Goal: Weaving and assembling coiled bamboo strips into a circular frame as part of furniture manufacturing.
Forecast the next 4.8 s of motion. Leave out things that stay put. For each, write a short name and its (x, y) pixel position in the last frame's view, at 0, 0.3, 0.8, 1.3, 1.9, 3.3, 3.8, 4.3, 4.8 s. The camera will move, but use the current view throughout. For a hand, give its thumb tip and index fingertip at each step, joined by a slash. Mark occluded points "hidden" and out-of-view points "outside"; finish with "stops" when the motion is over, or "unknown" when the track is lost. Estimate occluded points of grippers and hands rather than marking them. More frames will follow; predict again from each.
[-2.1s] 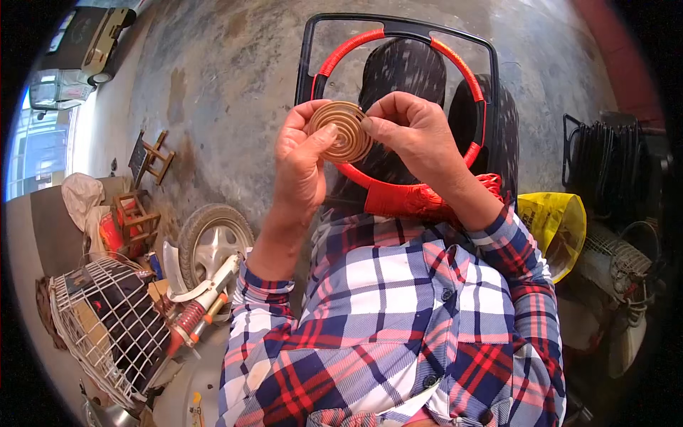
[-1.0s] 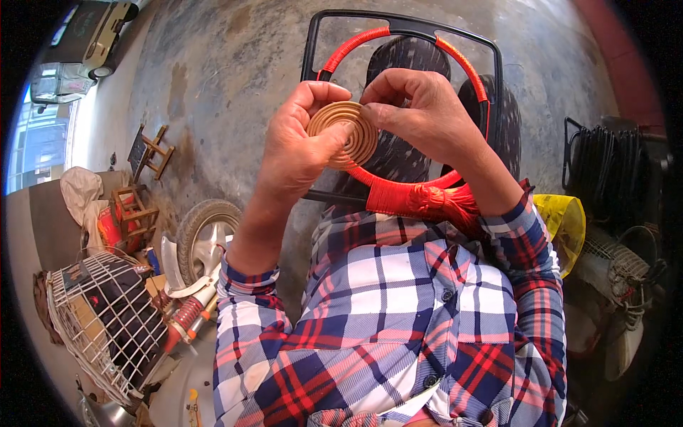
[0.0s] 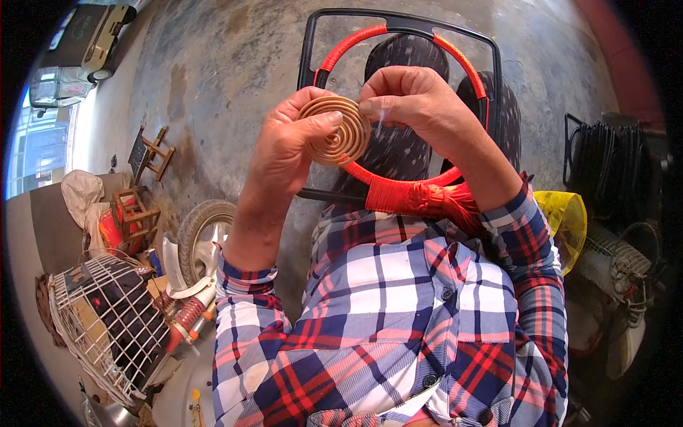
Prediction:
tan spiral coil: (334, 130) (334, 129) (333, 129) (336, 132) (342, 135) (260, 122) (251, 111) stops
left hand: (334, 116)/(339, 103) (333, 113)/(342, 101) (337, 111)/(342, 101) (339, 111)/(342, 101) (352, 116)/(350, 106) (259, 104)/(260, 91) (249, 108)/(256, 94) (257, 111)/(259, 93) (250, 103)/(252, 96)
right hand: (364, 105)/(361, 104) (365, 108)/(362, 99) (357, 113)/(361, 106) (362, 116)/(366, 109) (368, 116)/(369, 107) (274, 96)/(275, 83) (263, 92)/(268, 82) (267, 102)/(275, 89) (272, 99)/(281, 90)

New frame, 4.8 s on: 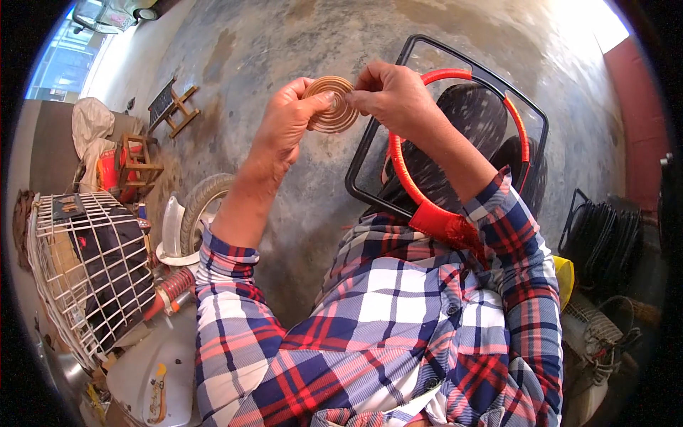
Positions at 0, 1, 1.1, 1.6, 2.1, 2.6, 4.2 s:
left hand: (331, 95)/(332, 88) (338, 101)/(340, 93) (338, 102)/(342, 94) (341, 101)/(344, 96) (343, 105)/(346, 101) (339, 101)/(342, 96) (344, 112)/(345, 102)
right hand: (353, 99)/(359, 94) (356, 103)/(365, 96) (356, 103)/(366, 97) (357, 103)/(367, 99) (359, 105)/(368, 99) (359, 103)/(368, 98) (367, 99)/(376, 98)

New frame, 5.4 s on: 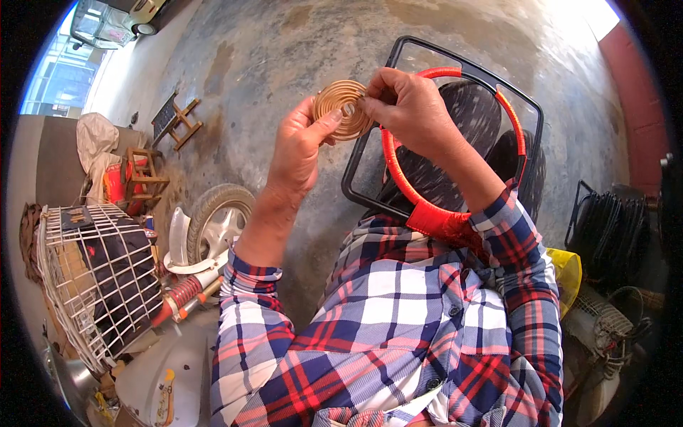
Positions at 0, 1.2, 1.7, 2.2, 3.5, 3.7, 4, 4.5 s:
left hand: (335, 110)/(340, 97) (355, 119)/(359, 107) (350, 110)/(355, 99) (346, 106)/(352, 98) (338, 109)/(338, 108) (338, 110)/(338, 108) (338, 110)/(338, 107) (328, 103)/(328, 103)
right hand: (363, 104)/(372, 99) (368, 102)/(379, 96) (371, 102)/(377, 94) (367, 100)/(377, 92) (369, 101)/(379, 96) (368, 100)/(379, 96) (370, 101)/(379, 93) (362, 95)/(367, 83)

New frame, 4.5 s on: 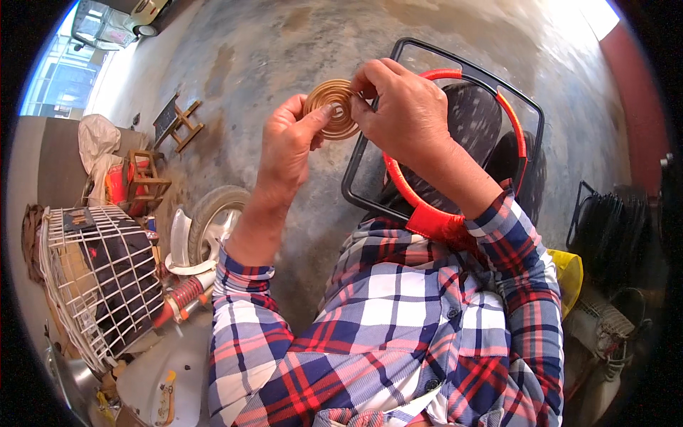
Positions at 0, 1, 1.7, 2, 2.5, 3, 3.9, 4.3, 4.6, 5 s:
tan spiral coil: (334, 109) (323, 115) (318, 113) (319, 107) (323, 111) (322, 111) (327, 113) (332, 119) stops
left hand: (328, 106)/(327, 106) (319, 104)/(321, 104) (321, 109)/(326, 96) (321, 104)/(324, 93) (324, 106)/(326, 97) (326, 105)/(328, 96) (329, 109)/(328, 103) (334, 114)/(337, 102) (334, 115)/(340, 104) (338, 113)/(345, 97)
right hand: (361, 97)/(366, 85) (340, 97)/(344, 84) (337, 99)/(345, 87) (345, 100)/(352, 85) (344, 100)/(352, 90) (344, 107)/(351, 91) (352, 107)/(355, 92) (353, 109)/(358, 95) (353, 110)/(357, 97) (352, 104)/(358, 93)

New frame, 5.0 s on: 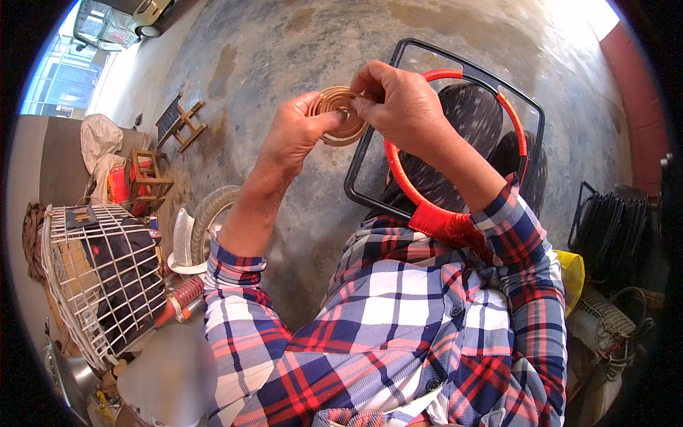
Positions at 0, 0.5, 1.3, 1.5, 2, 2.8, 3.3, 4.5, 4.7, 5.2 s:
tan spiral coil: (339, 115) (338, 118) (339, 113) (342, 112) (344, 109) (346, 103) (350, 104) (356, 108) stops
left hand: (342, 112)/(349, 97) (343, 114)/(351, 102) (344, 116)/(344, 106) (347, 115)/(350, 106) (344, 110)/(344, 99) (345, 102)/(347, 90) (348, 99)/(351, 89) (345, 105)/(349, 99) (336, 102)/(348, 99) (338, 109)/(346, 102)
right hand: (356, 104)/(362, 93) (358, 107)/(364, 97) (360, 107)/(369, 101) (360, 107)/(372, 100) (364, 103)/(372, 99) (367, 99)/(373, 94) (370, 100)/(375, 94) stops

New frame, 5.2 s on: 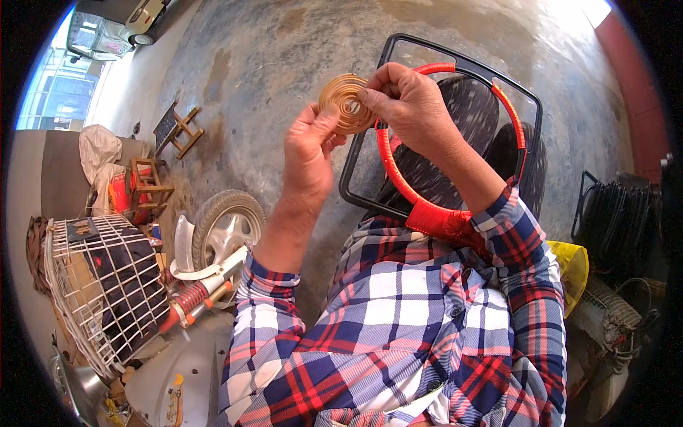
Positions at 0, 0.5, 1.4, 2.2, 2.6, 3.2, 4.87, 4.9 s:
tan spiral coil: (349, 104) (349, 102) (350, 102) (349, 112) (351, 109) (346, 108) (343, 130) (343, 130)
left hand: (329, 110)/(336, 102) (339, 106)/(339, 97) (339, 97)/(338, 94) (340, 101)/(338, 101) (350, 110)/(349, 104) (343, 106)/(345, 100) (323, 109)/(325, 95) (322, 110)/(323, 95)
right hand: (361, 93)/(371, 94) (366, 95)/(373, 90) (364, 96)/(377, 89) (363, 103)/(369, 96) (364, 103)/(374, 96) (368, 100)/(376, 95) (355, 117)/(365, 110) (355, 118)/(364, 110)

